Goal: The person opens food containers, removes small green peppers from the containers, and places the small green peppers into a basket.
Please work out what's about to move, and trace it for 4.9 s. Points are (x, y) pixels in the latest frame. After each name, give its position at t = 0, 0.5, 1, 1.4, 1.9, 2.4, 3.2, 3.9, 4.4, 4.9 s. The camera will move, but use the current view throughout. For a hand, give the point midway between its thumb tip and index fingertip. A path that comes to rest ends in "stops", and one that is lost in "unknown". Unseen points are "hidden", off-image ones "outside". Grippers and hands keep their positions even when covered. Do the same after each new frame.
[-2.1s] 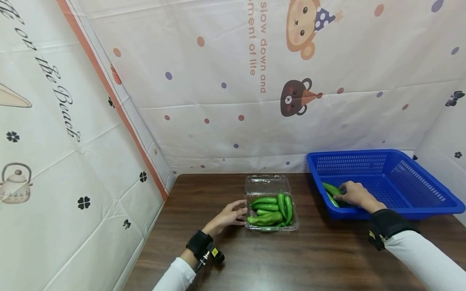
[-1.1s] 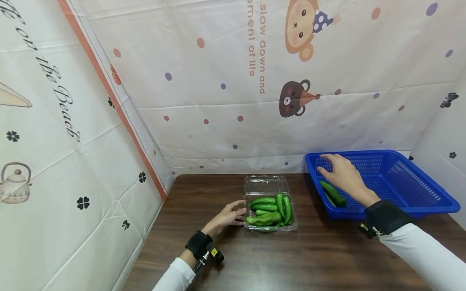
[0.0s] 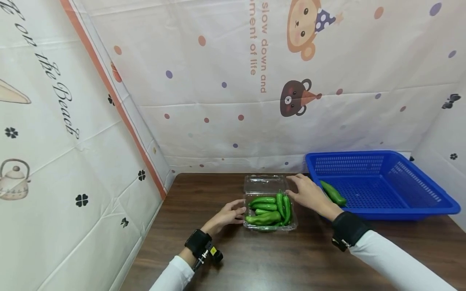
pair of small green peppers: (283, 208) (283, 208) (282, 208) (278, 205) (275, 208) (273, 208) (281, 179) (303, 159) (326, 163) (337, 166)
right hand: (289, 186) (284, 198) (282, 199) (275, 202) (271, 208) (270, 209) (278, 179) (301, 157) (324, 160) (335, 163)

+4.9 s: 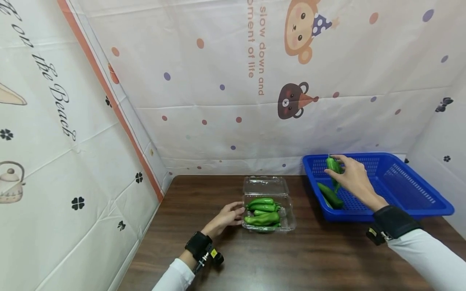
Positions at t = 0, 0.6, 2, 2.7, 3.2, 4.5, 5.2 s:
pair of small green peppers: (334, 168) (340, 173) (333, 194) (337, 199) stops
right hand: (332, 165) (338, 169) (336, 194) (345, 178) (331, 152) (270, 218) (267, 221)

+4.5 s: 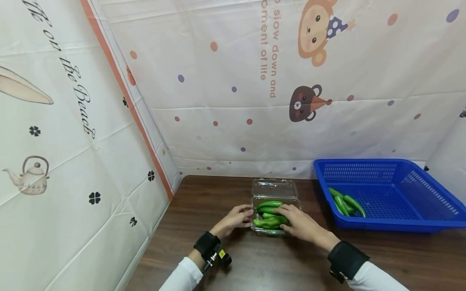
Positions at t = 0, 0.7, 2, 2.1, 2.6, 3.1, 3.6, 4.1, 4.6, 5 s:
large light green pepper: (269, 222) (271, 222) (289, 180) (293, 177) (317, 158) (344, 149) (364, 152) (367, 165) (365, 175) (362, 184)
right hand: (279, 221) (277, 224) (294, 183) (299, 179) (324, 161) (353, 152) (376, 157) (375, 170) (373, 180) (371, 188)

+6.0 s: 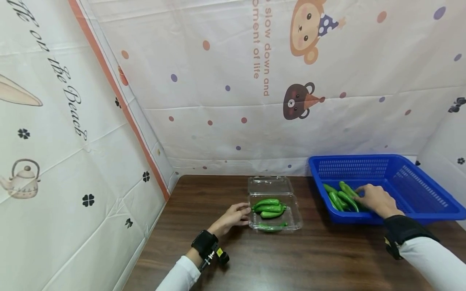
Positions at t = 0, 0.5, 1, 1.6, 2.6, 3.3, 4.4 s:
large light green pepper: (350, 192) (350, 197) (351, 198) (360, 197) stops
right hand: (360, 198) (360, 200) (358, 194) (333, 168) (273, 179) (270, 205) (270, 211)

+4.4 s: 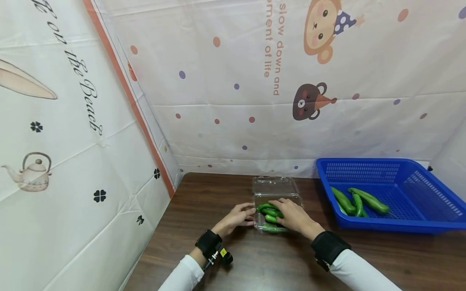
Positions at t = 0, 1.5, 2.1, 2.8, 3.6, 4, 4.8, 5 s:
pair of slender green peppers: (270, 207) (274, 202) (275, 198) (280, 207) (283, 202) (284, 195) (325, 156) (341, 154)
curved dark green pepper: (271, 212) (271, 205) (272, 200) (277, 216) stops
right hand: (276, 213) (278, 206) (279, 202) (283, 210) (286, 198) (288, 191) (333, 150) (350, 148)

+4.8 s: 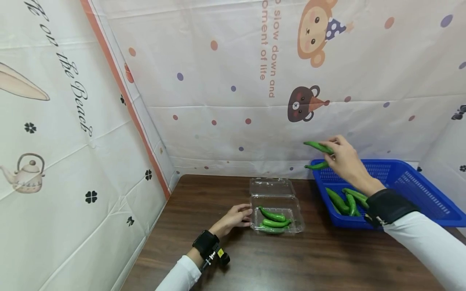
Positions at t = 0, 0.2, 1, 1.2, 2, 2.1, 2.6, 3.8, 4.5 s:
pair of slender green peppers: (319, 156) (334, 154) (349, 189) (349, 196) (357, 205) stops
right hand: (326, 150) (343, 149) (355, 188) (352, 199) (339, 174) (332, 170) (293, 178) (276, 217) (277, 217)

